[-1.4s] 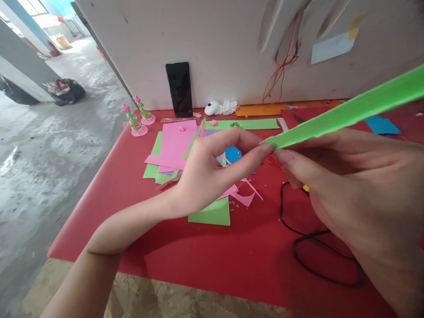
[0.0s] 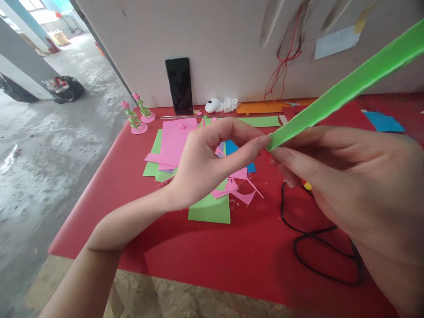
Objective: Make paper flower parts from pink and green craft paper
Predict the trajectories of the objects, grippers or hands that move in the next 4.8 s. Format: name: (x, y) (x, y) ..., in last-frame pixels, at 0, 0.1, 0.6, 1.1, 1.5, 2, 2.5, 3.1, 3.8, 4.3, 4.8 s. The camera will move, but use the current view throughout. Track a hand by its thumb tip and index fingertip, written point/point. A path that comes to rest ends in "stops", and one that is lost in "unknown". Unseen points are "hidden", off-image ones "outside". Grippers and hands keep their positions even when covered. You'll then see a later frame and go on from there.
left hand: (267, 140)/(264, 154) (267, 139)/(264, 154) (270, 152)/(290, 152) (264, 154)/(292, 147) (279, 147)/(286, 147) (280, 154)/(302, 149) (270, 157)/(301, 157) (273, 153)/(307, 155) (270, 157)/(285, 166) (281, 153)/(287, 157) (279, 166)/(292, 168)
right hand: (269, 150)/(274, 132) (267, 149)/(269, 136) (278, 143)/(273, 135) (286, 144)/(285, 149) (287, 145)/(289, 132) (280, 148)/(291, 135) (276, 153)/(279, 149) (280, 151)/(285, 138) (262, 156)/(307, 186) (285, 151)/(281, 164) (282, 157)/(300, 180)

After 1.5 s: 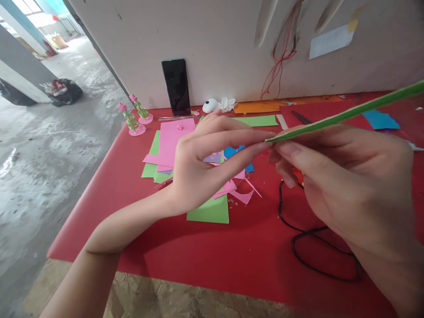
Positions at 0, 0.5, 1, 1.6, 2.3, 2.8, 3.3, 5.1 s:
left hand: (269, 147)/(275, 147) (270, 154)/(290, 148) (260, 157)/(289, 156) (263, 153)/(294, 154) (260, 157)/(275, 165) (269, 153)/(276, 157) (269, 165)/(281, 167) (260, 164)/(273, 159)
right hand: (277, 145)/(276, 132) (271, 148)/(278, 135) (267, 152)/(268, 149) (270, 151)/(273, 138) (254, 156)/(297, 185) (275, 151)/(271, 163) (272, 157)/(290, 178) (266, 156)/(277, 187)

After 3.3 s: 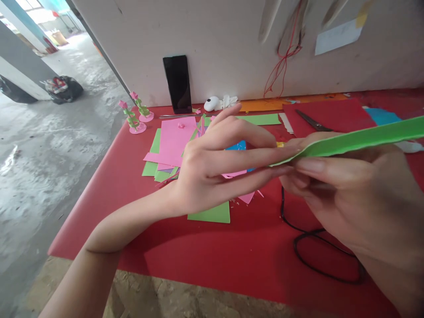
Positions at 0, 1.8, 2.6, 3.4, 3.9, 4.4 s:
left hand: (278, 165)/(291, 167) (269, 164)/(283, 158) (291, 169)/(294, 167) (268, 167)/(284, 177) (283, 163)/(285, 175) (262, 159)/(280, 172)
right hand: (281, 156)/(300, 179) (275, 155)/(287, 188) (292, 160)/(312, 190) (279, 167)/(303, 198) (291, 155)/(300, 162) (268, 163)/(297, 191)

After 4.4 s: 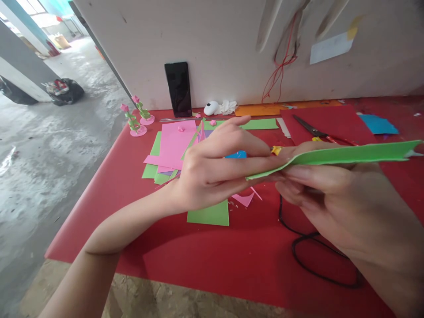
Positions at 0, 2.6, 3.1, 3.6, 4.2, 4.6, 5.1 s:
left hand: (259, 164)/(275, 176) (283, 176)/(296, 187) (279, 171)/(307, 182) unknown

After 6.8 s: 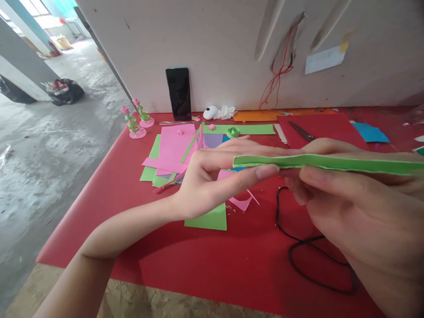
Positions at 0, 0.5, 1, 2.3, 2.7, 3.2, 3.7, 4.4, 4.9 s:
left hand: (281, 171)/(296, 196) (273, 162)/(297, 175) (271, 159)/(298, 176) (255, 145)/(275, 147) (263, 159)/(282, 156) (258, 153)/(281, 144) (263, 157)/(274, 164) (271, 163)/(276, 177) (264, 156)/(269, 170)
right hand: (286, 161)/(300, 189) (291, 159)/(294, 159) (289, 161)/(302, 168) (300, 150)/(298, 165) (315, 151)/(313, 145) (279, 163)/(274, 162) (260, 167)/(248, 168) (256, 168)/(256, 189) (261, 174)/(246, 177)

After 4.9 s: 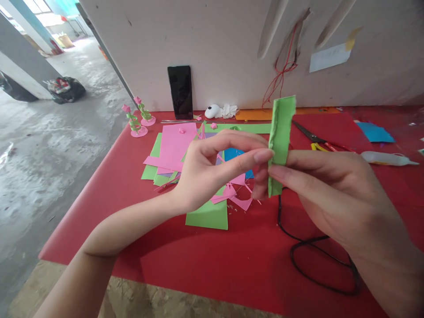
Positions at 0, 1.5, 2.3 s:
left hand: (271, 153)/(277, 168) (277, 149)/(281, 165) (282, 154)/(288, 156)
right hand: (268, 172)/(253, 174) (274, 161)/(280, 194) (289, 150)/(292, 166)

